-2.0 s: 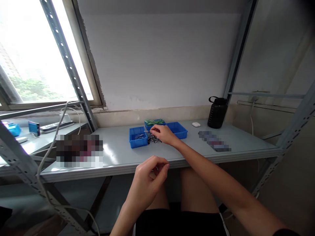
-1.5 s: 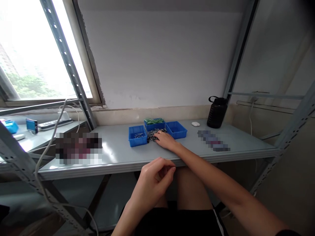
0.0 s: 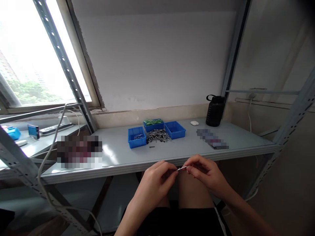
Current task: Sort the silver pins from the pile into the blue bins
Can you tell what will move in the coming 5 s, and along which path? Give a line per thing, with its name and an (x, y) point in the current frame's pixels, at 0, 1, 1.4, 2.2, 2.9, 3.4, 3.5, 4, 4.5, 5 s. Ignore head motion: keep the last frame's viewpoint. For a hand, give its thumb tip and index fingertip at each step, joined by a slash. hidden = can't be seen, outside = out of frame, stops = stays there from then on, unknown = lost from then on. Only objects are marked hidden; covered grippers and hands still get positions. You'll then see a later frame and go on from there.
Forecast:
silver pin: (181, 168) (177, 166) (176, 165) (178, 171) (180, 174) (176, 173) (176, 173) (183, 175) (184, 175) (181, 177)
left hand: (175, 173)/(178, 175) (169, 171)/(171, 175) (168, 171)/(171, 173) (174, 172)/(176, 175) (181, 177)/(185, 177) (176, 175)/(180, 173) (176, 175)/(178, 175) (182, 178)/(183, 181) (181, 178)/(186, 179) (179, 179)/(183, 182)
right hand: (186, 168)/(184, 169) (153, 155)/(154, 152) (150, 150)/(152, 147) (182, 173)/(180, 177) (187, 177)/(183, 179) (185, 181)/(180, 183) (186, 181)/(181, 182) (188, 177)/(182, 170) (189, 177)/(184, 176) (189, 180)/(184, 179)

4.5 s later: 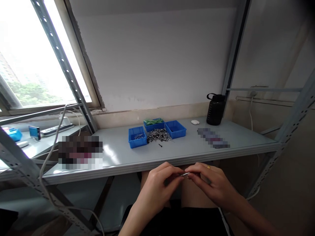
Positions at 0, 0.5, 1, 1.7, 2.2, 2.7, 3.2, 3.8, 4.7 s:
left hand: (182, 177)/(187, 178) (179, 178)/(184, 181) (173, 173)/(176, 178) (177, 176)/(180, 181) (176, 173)/(178, 179) (175, 172)/(178, 178) (175, 174)/(179, 178) (173, 175)/(176, 180) (173, 175)/(176, 180)
right hand: (190, 176)/(185, 176) (190, 179)/(185, 179) (195, 171)/(191, 171) stops

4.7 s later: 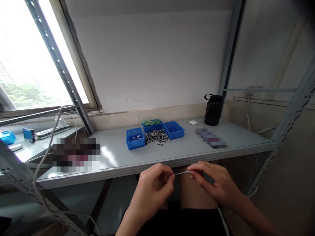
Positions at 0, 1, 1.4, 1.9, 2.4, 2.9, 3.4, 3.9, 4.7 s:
silver pin: (184, 172) (183, 172) (184, 173) (183, 175) (182, 177) (184, 179) (185, 179) (184, 186) (187, 181)
left hand: (170, 177)/(173, 182) (171, 176)/(174, 182) (171, 178)/(175, 183) (172, 178)/(175, 184) (181, 181)/(184, 183) (184, 183)/(189, 182) (183, 181)/(187, 182) (185, 188)/(183, 197) (183, 187)/(184, 189)
right hand: (192, 174)/(188, 173) (193, 174)/(188, 173) (192, 175)/(188, 175) (191, 178)/(187, 178) (189, 181)/(185, 181) (188, 184)/(183, 185) (190, 182)/(185, 182) (189, 184)/(185, 185) (194, 177)/(194, 182)

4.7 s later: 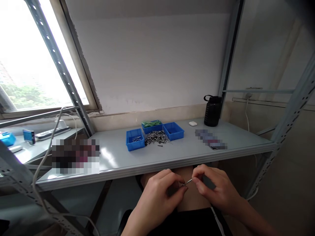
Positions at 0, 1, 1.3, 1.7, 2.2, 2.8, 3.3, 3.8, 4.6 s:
silver pin: (187, 182) (182, 179) (186, 186) (178, 179) (182, 177) (179, 175) (175, 175) (181, 180) (184, 180)
left hand: (183, 188)/(184, 191) (182, 185)/(182, 188) (186, 188)/(185, 195) (178, 180)/(181, 182) (181, 183)/(182, 188) (175, 179)/(178, 182) (175, 176)/(178, 178) (180, 184)/(182, 188) (180, 184)/(183, 186)
right hand: (194, 179)/(194, 184) (192, 181)/(189, 182) (192, 186)/(184, 185) (190, 182)/(184, 182) (193, 183)/(184, 177) (191, 181)/(181, 172) (186, 185)/(177, 177) (189, 185)/(182, 179) (190, 180)/(188, 181)

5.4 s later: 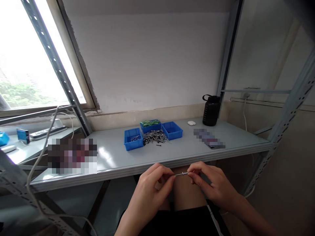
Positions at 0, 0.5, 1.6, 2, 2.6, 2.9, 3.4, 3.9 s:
silver pin: (182, 174) (178, 169) (165, 156) hidden hidden hidden hidden hidden
dark metal pin: (158, 145) (158, 145) (158, 145) (158, 145) (158, 144) (168, 160) (180, 176) (182, 179)
left hand: (171, 177)/(174, 181) (168, 173)/(171, 177) (159, 168)/(161, 164) (168, 182)/(173, 182) (171, 182)/(175, 183) (166, 174)/(170, 174) (172, 181)/(178, 181) (174, 183)/(180, 185)
right hand: (190, 175)/(189, 176) (189, 178)/(184, 171) (173, 163)/(170, 166) (141, 138)/(137, 134) (157, 147)/(157, 144) (173, 162)/(167, 158) (186, 177)/(179, 174) (187, 182)/(180, 178)

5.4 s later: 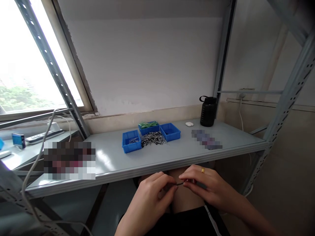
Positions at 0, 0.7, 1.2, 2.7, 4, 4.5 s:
left hand: (171, 187)/(178, 192) (171, 187)/(177, 192) (170, 184)/(175, 185) (175, 190)/(182, 188) (178, 196)/(184, 195) (180, 197)/(183, 197)

